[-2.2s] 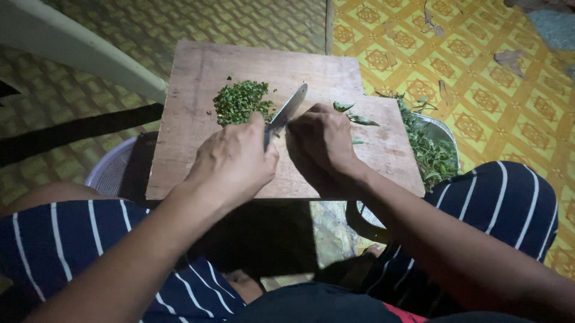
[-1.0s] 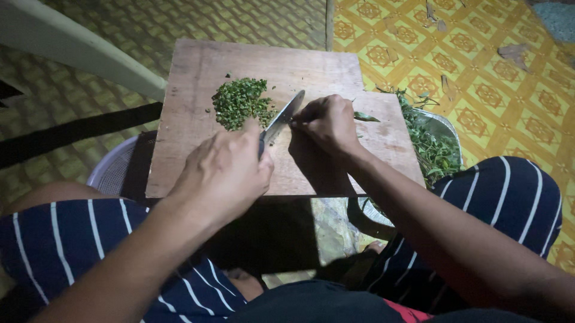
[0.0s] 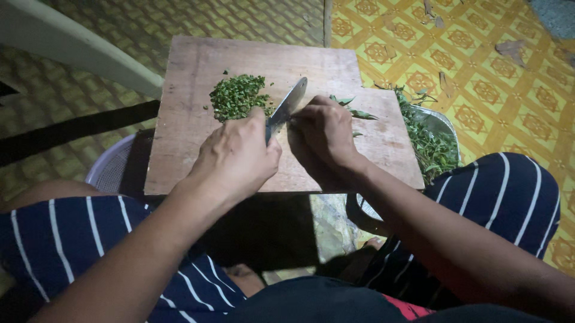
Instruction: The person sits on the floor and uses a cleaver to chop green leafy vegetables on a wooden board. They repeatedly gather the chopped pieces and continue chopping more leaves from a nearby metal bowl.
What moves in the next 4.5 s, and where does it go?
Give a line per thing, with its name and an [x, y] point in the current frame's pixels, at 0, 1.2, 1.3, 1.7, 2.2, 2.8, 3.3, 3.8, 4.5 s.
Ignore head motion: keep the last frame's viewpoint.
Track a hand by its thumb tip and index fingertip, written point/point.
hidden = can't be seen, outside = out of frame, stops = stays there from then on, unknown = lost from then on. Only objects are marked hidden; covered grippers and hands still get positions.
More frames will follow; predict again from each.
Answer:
steel kitchen knife with dark handle: [281, 111] [277, 116] [278, 121] [285, 115] [280, 124] [283, 120] [284, 114] [247, 119] [271, 124]
small bunch of green leafy stems: [330, 113] [330, 120] [331, 120] [331, 119] [332, 120] [333, 120] [329, 119] [320, 121] [321, 123]
left hand: [273, 140]/[254, 127] [262, 148]/[250, 143] [257, 154]/[249, 147] [271, 144]/[260, 135] [267, 150]/[250, 139] [267, 147]/[254, 141] [272, 143]/[258, 127] [233, 146]/[223, 143] [254, 156]/[243, 146]

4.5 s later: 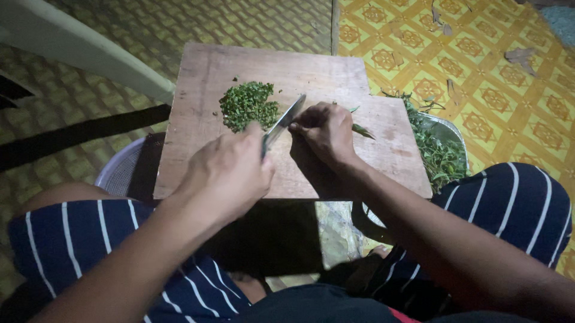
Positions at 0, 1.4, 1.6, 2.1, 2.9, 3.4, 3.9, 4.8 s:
steel kitchen knife with dark handle: [279, 127] [282, 122] [283, 114] [280, 122] [280, 128] [277, 125] [281, 118] [284, 126]
left hand: [263, 158]/[251, 147] [267, 152]/[253, 142] [272, 138]/[257, 132] [267, 150]/[251, 140] [266, 155]/[253, 150] [262, 154]/[246, 149] [267, 144]/[256, 138] [261, 158]/[253, 145]
right hand: [294, 126]/[299, 119] [310, 127]/[299, 114] [310, 127]/[297, 118] [316, 131]/[303, 116] [318, 131]/[303, 119] [318, 134]/[303, 118] [316, 129]/[309, 112] [308, 127]/[306, 120]

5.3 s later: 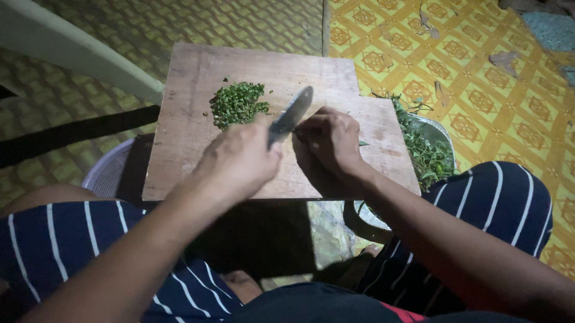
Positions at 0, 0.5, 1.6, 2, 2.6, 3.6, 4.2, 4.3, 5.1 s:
steel kitchen knife with dark handle: [286, 120] [267, 126] [271, 117] [272, 133] [275, 130] [286, 120] [279, 127] [280, 128] [286, 123]
small bunch of green leafy stems: [322, 134] [302, 130] stops
left hand: [269, 150]/[259, 144] [251, 155]/[236, 151] [257, 142]/[245, 132] [257, 159]/[245, 153] [257, 155]/[247, 149] [269, 148]/[260, 136] [261, 156]/[250, 153] [264, 155]/[252, 149] [273, 153]/[261, 142]
right hand: [305, 133]/[303, 128] [289, 129]/[291, 122] [293, 128]/[293, 121] [297, 131]/[293, 122] [307, 135]/[297, 122] [300, 131]/[296, 126] [304, 129]/[300, 121] [312, 130]/[300, 121] [299, 132]/[300, 122]

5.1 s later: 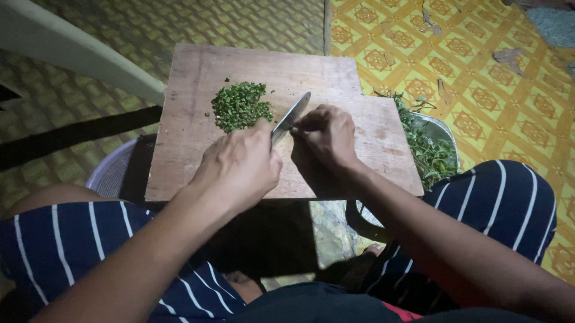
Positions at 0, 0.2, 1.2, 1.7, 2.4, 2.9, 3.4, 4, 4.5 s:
steel kitchen knife with dark handle: [285, 123] [286, 121] [281, 124] [286, 125] [279, 136] [288, 127] [283, 134] [276, 131] [283, 135]
left hand: [273, 153]/[260, 143] [272, 151]/[260, 138] [268, 151]/[255, 145] [277, 151]/[263, 138] [259, 167]/[248, 163] [275, 153]/[261, 142] [259, 167]/[255, 154] [262, 158]/[246, 150] [263, 166]/[253, 153]
right hand: [298, 131]/[299, 122] [304, 137]/[298, 126] [298, 131]/[304, 124] [309, 140]/[300, 126] [311, 134]/[304, 124] [311, 134]/[305, 123] stops

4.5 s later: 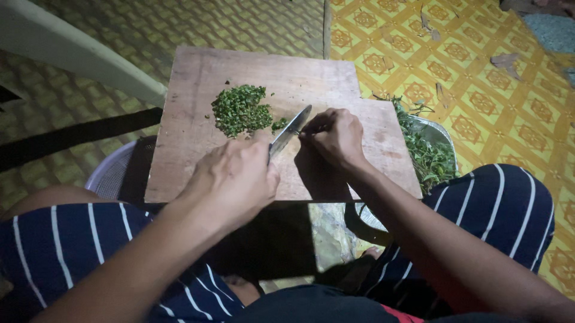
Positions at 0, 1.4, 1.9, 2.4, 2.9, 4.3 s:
steel kitchen knife with dark handle: [285, 135] [297, 132] [272, 133] [258, 134] [267, 134] [285, 131]
left hand: [265, 167]/[255, 153] [282, 162]/[273, 153] [258, 157]/[252, 153] [246, 157]/[230, 152] [252, 161]/[242, 153] [267, 163]/[258, 157]

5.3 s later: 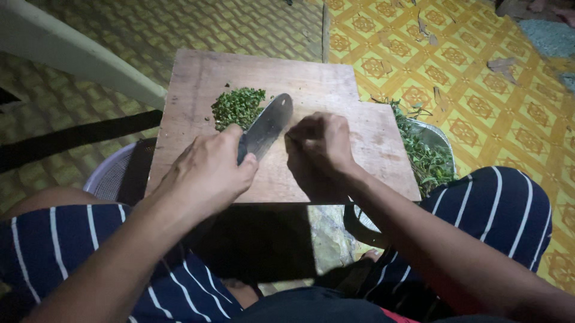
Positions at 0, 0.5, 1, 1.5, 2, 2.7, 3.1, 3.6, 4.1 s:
steel kitchen knife with dark handle: [263, 131] [273, 137] [277, 130] [279, 126] [285, 132] [270, 135] [278, 141] [275, 135] [280, 142]
left hand: [252, 155]/[235, 150] [254, 167]/[241, 160] [261, 158]/[246, 153] [264, 156]/[252, 152] [270, 162]/[260, 155] [258, 162]/[244, 162] [258, 177]/[256, 165] [261, 165]/[249, 162] [267, 174]/[253, 165]

